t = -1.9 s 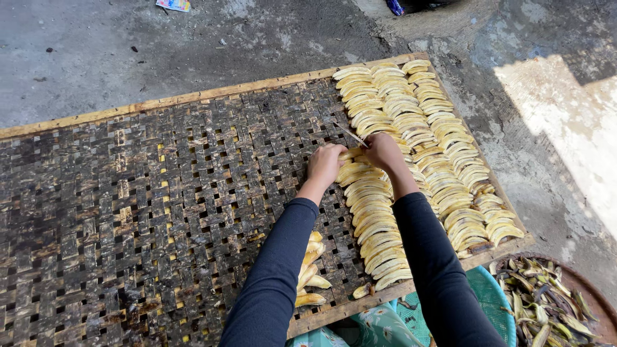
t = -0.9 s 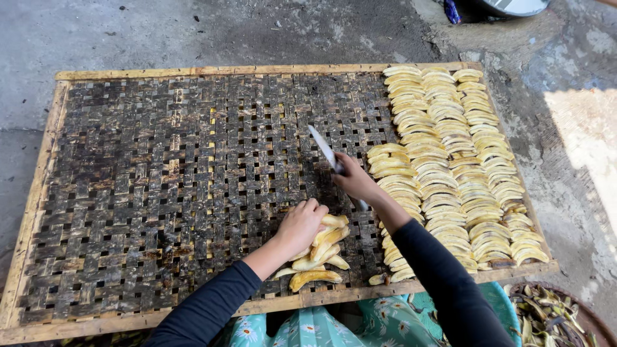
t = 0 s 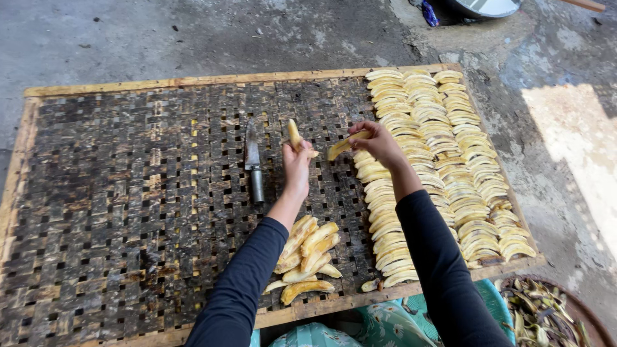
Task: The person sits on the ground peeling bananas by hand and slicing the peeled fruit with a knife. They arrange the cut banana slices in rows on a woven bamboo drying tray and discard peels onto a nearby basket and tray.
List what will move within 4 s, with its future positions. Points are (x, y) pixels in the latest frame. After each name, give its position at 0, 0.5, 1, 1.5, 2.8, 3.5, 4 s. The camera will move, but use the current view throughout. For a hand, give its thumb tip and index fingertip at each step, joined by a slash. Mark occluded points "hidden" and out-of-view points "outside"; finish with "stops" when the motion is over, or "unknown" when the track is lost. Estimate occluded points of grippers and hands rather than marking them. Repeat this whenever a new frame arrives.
banana slice: (347, 144) (368, 145) (373, 144) (373, 144) (373, 144) hidden hidden
banana slice: (296, 138) (304, 153) (321, 145) (363, 129) (362, 137) stops
banana slice: hidden hidden hidden hidden hidden (340, 143) (326, 104)
left hand: (306, 140)/(304, 140) (297, 139)/(310, 138) (319, 135)/(325, 122) (353, 129)/(351, 124) (314, 266)/(304, 237) (342, 153)/(343, 148) (338, 112)/(336, 110)
right hand: (343, 138)/(344, 131) (370, 131)/(373, 126) (330, 147)/(319, 134) (369, 121)/(364, 113) (328, 265)/(320, 242) (346, 141)/(350, 133) (362, 132)/(360, 128)

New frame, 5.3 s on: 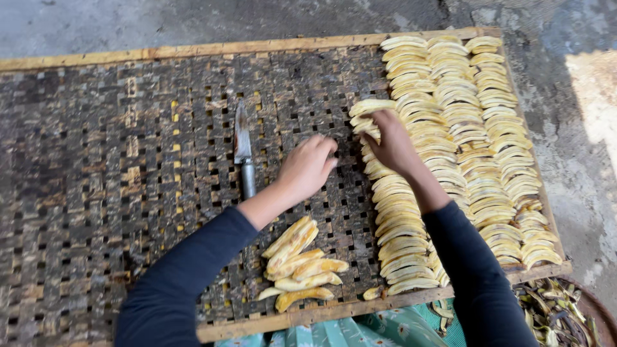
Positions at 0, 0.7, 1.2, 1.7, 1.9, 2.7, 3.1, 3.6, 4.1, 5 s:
banana slice: hidden (301, 195) (333, 119) (328, 95) (335, 109) (367, 99) (363, 96) (369, 96) stops
banana slice: hidden (292, 196) (311, 146) (337, 121) (325, 98) (346, 92) (344, 84) (350, 70) (362, 83) (362, 86)
left hand: (333, 162)/(330, 150) (307, 199)/(308, 195) (322, 140)/(323, 132) (331, 98)/(343, 99) (334, 95)/(337, 91) (347, 105)/(340, 98) (347, 94)/(339, 92) (351, 66)/(353, 54) (345, 86)/(345, 83) (293, 241)/(280, 224)
right hand: (363, 134)/(362, 117) (306, 196)/(304, 169) (340, 131)/(334, 108) (336, 109)/(338, 89) (341, 104)/(342, 82) (381, 91)/(373, 87) (368, 86)/(361, 84) (356, 64)/(357, 51) (382, 72)/(370, 63) (317, 240)/(295, 224)

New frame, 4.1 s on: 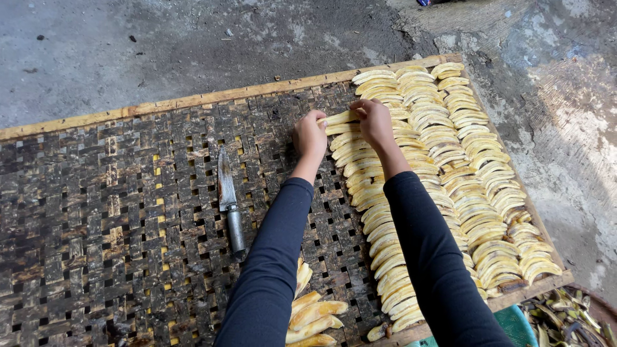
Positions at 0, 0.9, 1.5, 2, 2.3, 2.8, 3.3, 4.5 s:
banana slice: hidden hidden (299, 270) (293, 205) (320, 127) (331, 115) (339, 114) (339, 114)
banana slice: hidden hidden hidden (279, 220) (273, 197) (264, 191) (292, 183) (336, 102)
banana slice: hidden hidden hidden (277, 230) (279, 216) (271, 213) (285, 199) (258, 173)
left hand: (325, 120)/(325, 117) (290, 282)/(274, 265) (303, 283)/(296, 266) (279, 214)/(275, 204) (264, 196)/(271, 193) (266, 184)/(272, 173) (291, 188)/(283, 175) (264, 177)/(260, 165)
right hand: (358, 105)/(345, 98) (314, 279)/(289, 264) (310, 273)/(308, 260) (301, 213)/(295, 209) (323, 123)/(316, 123) (333, 109)/(332, 106) (284, 179)/(281, 175) (268, 188)/(262, 167)

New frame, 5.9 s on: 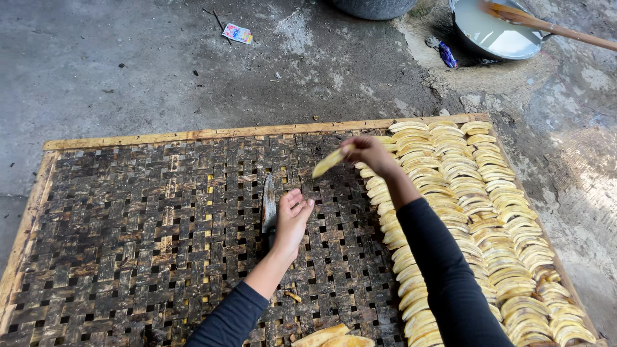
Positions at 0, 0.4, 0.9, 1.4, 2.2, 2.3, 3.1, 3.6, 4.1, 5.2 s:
banana slice: (331, 161) (370, 134) stops
banana slice: hidden hidden hidden hidden hidden hidden (369, 256) (316, 188) (332, 172) (332, 134)
banana slice: hidden hidden hidden hidden hidden hidden (335, 266) (309, 196) (290, 194) (292, 189)
banana slice: hidden hidden hidden hidden hidden hidden hidden (299, 202) (283, 198) (282, 196)
banana slice: hidden hidden hidden hidden hidden hidden hidden (296, 196) (280, 197) (280, 194)
left hand: (313, 202)/(298, 191) (292, 212)/(284, 198) (302, 220)/(297, 205) outside (318, 277)/(319, 264) (314, 300)/(314, 278) (339, 257)/(336, 245) (317, 201)/(314, 188) (299, 195)/(295, 187) (291, 192)/(288, 185)
right hand: (341, 148)/(337, 148) (379, 122)/(387, 119) (397, 131)/(397, 114) (400, 254)/(392, 235) (331, 315)/(330, 292) (329, 313)/(333, 292) (368, 235)/(358, 236) (314, 192)/(314, 177) (330, 160)/(334, 159) (307, 172)/(305, 168)

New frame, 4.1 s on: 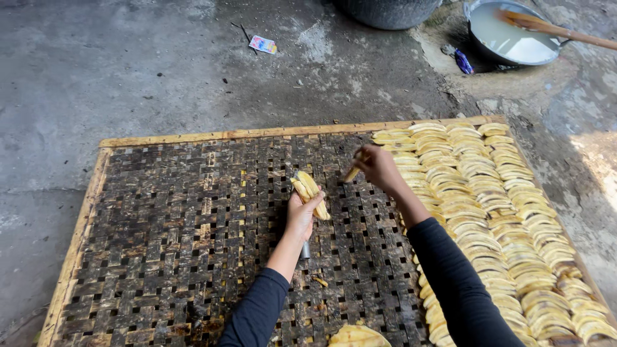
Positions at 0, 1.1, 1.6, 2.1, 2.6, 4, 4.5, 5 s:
banana slice: (354, 171) (353, 134) stops
banana slice: (313, 191) (315, 186) (328, 156) (350, 141) stops
banana slice: (308, 194) (307, 191) (309, 195) (320, 185) (319, 181) (356, 147) stops
banana slice: (304, 194) (303, 190) (306, 195) (317, 185) (310, 176) (320, 189) (331, 188) (353, 157)
left hand: (322, 193)/(317, 185) (314, 189)/(311, 183) (310, 187)/(307, 182) (321, 186)/(319, 174) (321, 185)/(311, 177) (322, 188)/(314, 174) (333, 184)/(320, 172) (339, 153)/(338, 147)
right hand: (351, 160)/(355, 159) (329, 170)/(327, 167) (338, 159)/(332, 157) (356, 132)/(367, 121) (313, 183)/(310, 173) (330, 178)/(328, 170) (332, 171)/(330, 171) (367, 147)/(368, 141)

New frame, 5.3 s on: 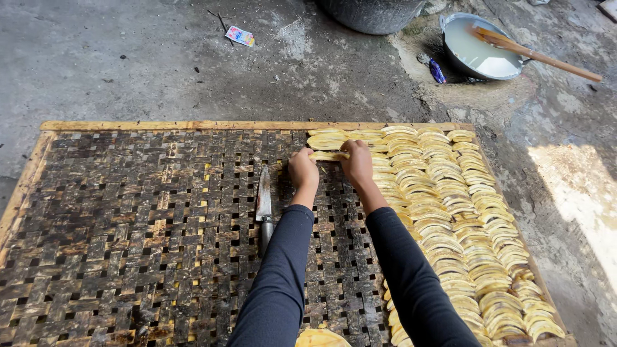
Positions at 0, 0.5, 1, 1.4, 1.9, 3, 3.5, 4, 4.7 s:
banana slice: hidden hidden hidden hidden (317, 324) (308, 236) (325, 160) (323, 162) (330, 161)
banana slice: hidden hidden hidden hidden (317, 328) (299, 243) (302, 216) (311, 217) (311, 203)
banana slice: hidden hidden hidden hidden (316, 332) (295, 248) (296, 219) (305, 220) (295, 210)
left hand: (310, 153)/(311, 148) (311, 153)/(316, 155) (300, 196)/(302, 187) (297, 325)/(291, 302) outside/(304, 305) (301, 233)/(305, 231) (309, 215)/(303, 207) (315, 217)/(315, 208) (313, 205)/(309, 195)
right hand: (336, 154)/(341, 144) (340, 148)/(343, 148) (341, 220)/(337, 213) (329, 319)/(324, 298) (324, 346)/(322, 310) (318, 240)/(316, 222) (326, 146)/(328, 143) (328, 153)/(331, 143) (317, 188)/(307, 181)

